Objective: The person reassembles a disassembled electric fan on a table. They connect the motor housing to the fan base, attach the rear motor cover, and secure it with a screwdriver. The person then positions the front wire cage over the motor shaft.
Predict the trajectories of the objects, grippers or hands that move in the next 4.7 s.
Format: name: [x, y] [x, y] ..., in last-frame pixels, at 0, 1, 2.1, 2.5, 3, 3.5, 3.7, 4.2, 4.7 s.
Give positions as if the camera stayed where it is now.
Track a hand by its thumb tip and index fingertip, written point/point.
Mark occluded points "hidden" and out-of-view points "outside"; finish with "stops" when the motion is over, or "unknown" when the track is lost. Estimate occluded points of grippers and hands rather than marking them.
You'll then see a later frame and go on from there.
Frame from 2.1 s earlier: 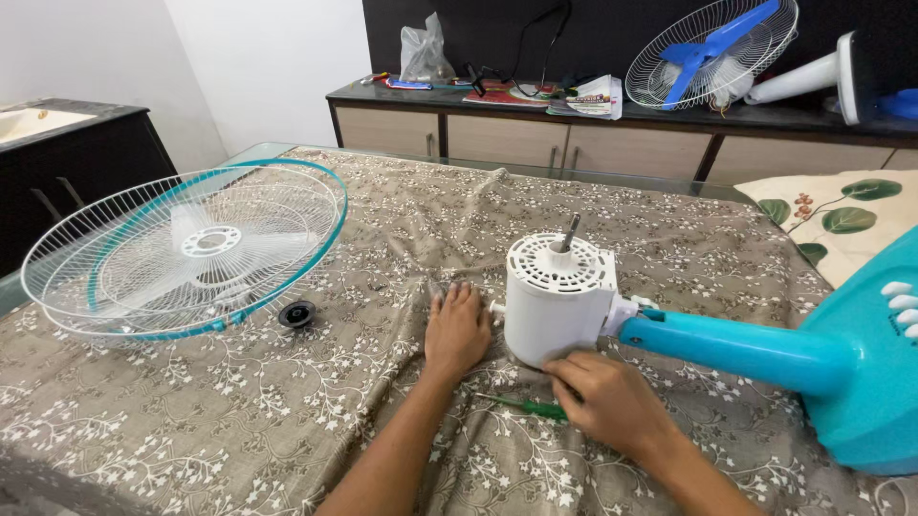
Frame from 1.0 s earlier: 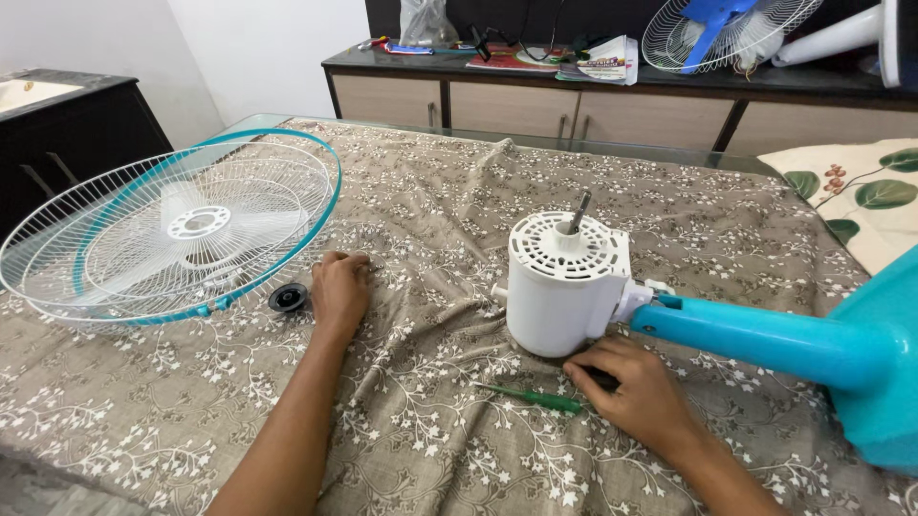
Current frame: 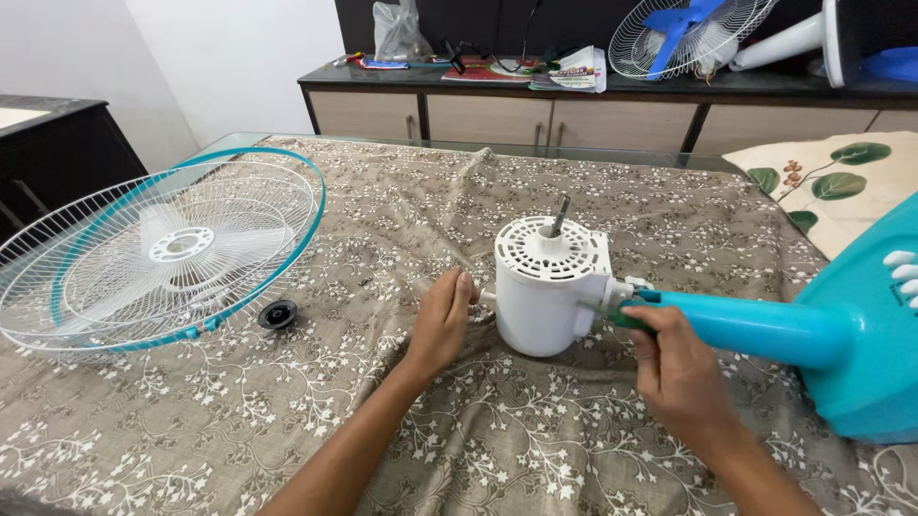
teal fan body with white motor housing: [710, 321] [709, 287] [586, 224] [599, 239] [601, 238] [598, 233] [598, 233] [598, 233] [597, 222]
green-handled screwdriver: [617, 315] [754, 322] [637, 236] [682, 289] [686, 303] [690, 317] [726, 267] [656, 222] [624, 240]
small metal screw: hidden hidden hidden hidden [535, 314] [559, 281] [570, 267] [601, 225] hidden
left hand: [466, 272]/[470, 296] [561, 355]/[515, 269] [584, 353]/[532, 277] [618, 383]/[556, 310] [575, 353]/[552, 318] [521, 278]/[531, 289] [533, 258]/[546, 252] [591, 235]/[600, 222] [565, 268]/[573, 257]
right hand: [630, 334]/[627, 312] [704, 287]/[687, 290] [611, 235]/[600, 257] [670, 301]/[633, 309] [671, 317]/[630, 326] [708, 317]/[658, 329] [728, 278]/[692, 306] [622, 239]/[615, 237] [589, 266]/[596, 258]

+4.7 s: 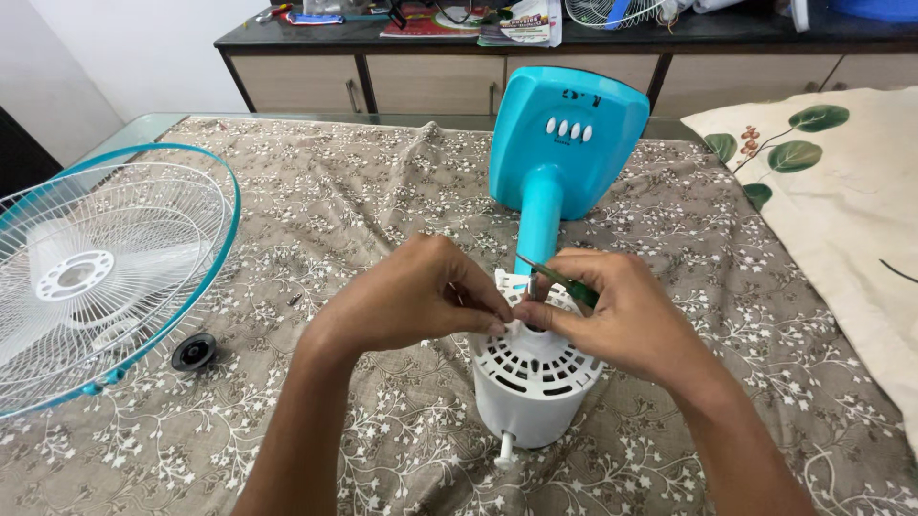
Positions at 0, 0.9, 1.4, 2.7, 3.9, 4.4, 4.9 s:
teal fan body with white motor housing: [536, 244] [538, 245] [542, 223] [533, 218] stops
green-handled screwdriver: [562, 281] [564, 307] [580, 284] [574, 319] [576, 309] stops
left hand: [491, 330]/[501, 312] [504, 329]/[508, 316] [516, 291]/[511, 279] [492, 299]/[512, 287] [493, 306]/[509, 290] [495, 308]/[509, 296] [494, 316]/[508, 304]
right hand: [521, 320]/[530, 305] [530, 312]/[521, 293] [545, 262]/[546, 264] [536, 290]/[536, 294] [535, 287]/[534, 292] stops

